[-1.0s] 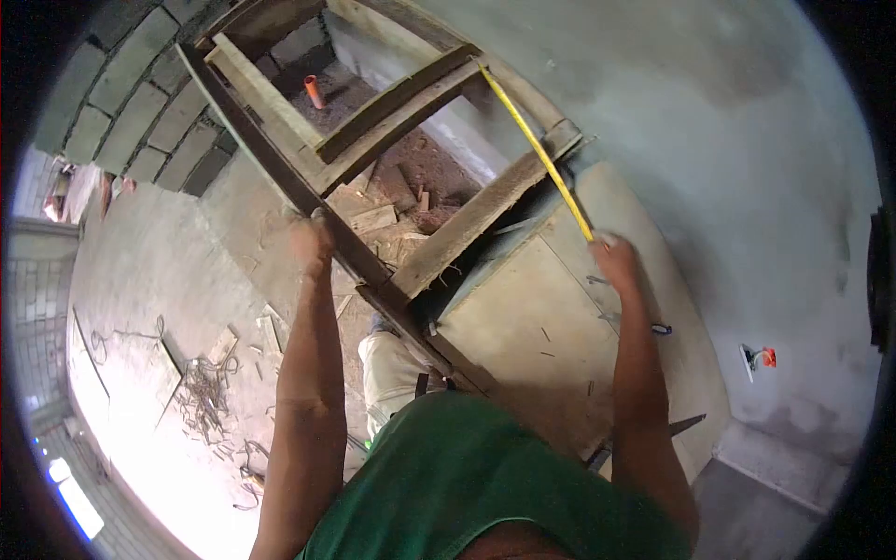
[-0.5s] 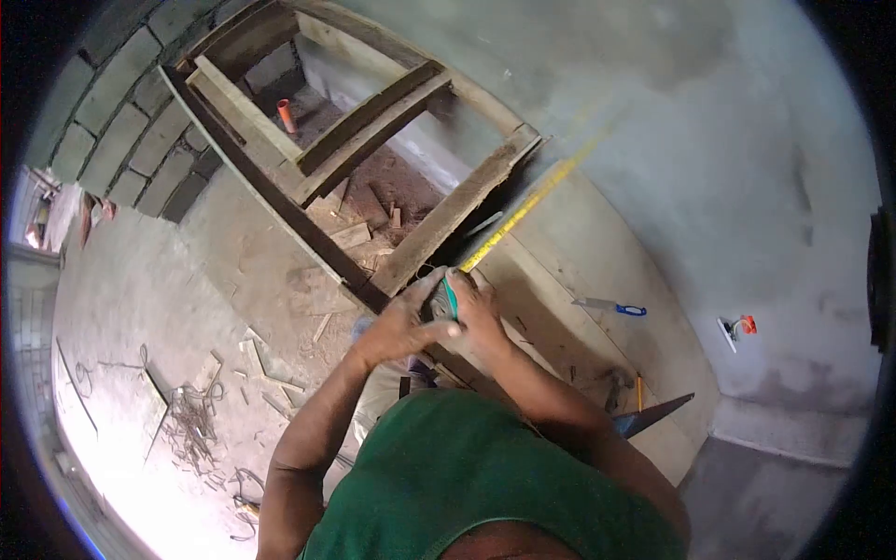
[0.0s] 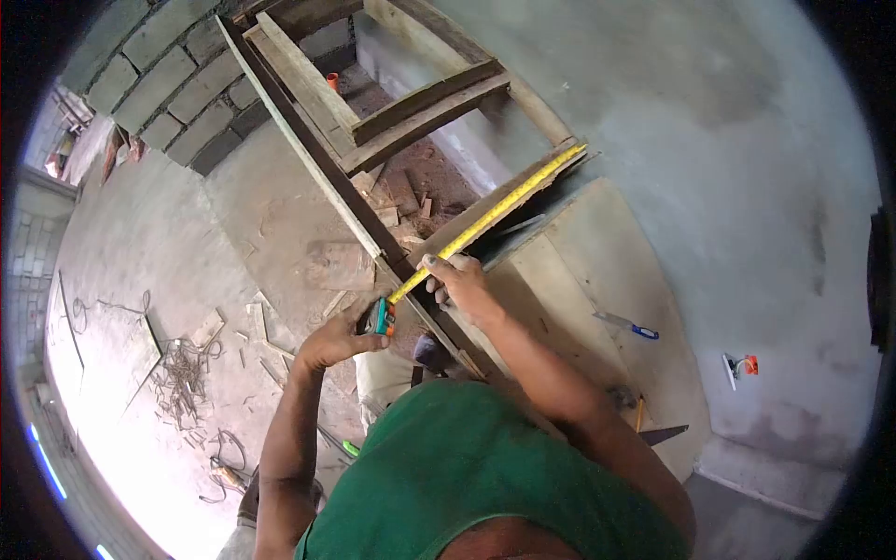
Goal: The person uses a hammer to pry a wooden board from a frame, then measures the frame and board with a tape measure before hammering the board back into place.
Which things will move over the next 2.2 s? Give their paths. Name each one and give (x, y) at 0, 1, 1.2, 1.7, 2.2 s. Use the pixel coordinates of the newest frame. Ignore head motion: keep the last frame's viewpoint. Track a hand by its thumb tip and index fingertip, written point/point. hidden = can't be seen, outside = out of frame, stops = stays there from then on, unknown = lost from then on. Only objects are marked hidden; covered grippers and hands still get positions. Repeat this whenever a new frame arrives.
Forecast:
teal tape measure with yellow blade: (381, 316) (336, 275) (334, 273) (338, 268) (340, 268)
left hand: (391, 337)/(390, 290) (339, 276)/(341, 258) (341, 274)/(343, 258) (345, 268)/(349, 252) (347, 269)/(350, 253)
right hand: (428, 255)/(423, 265) (486, 155)/(485, 166) (487, 155)/(487, 165) stops

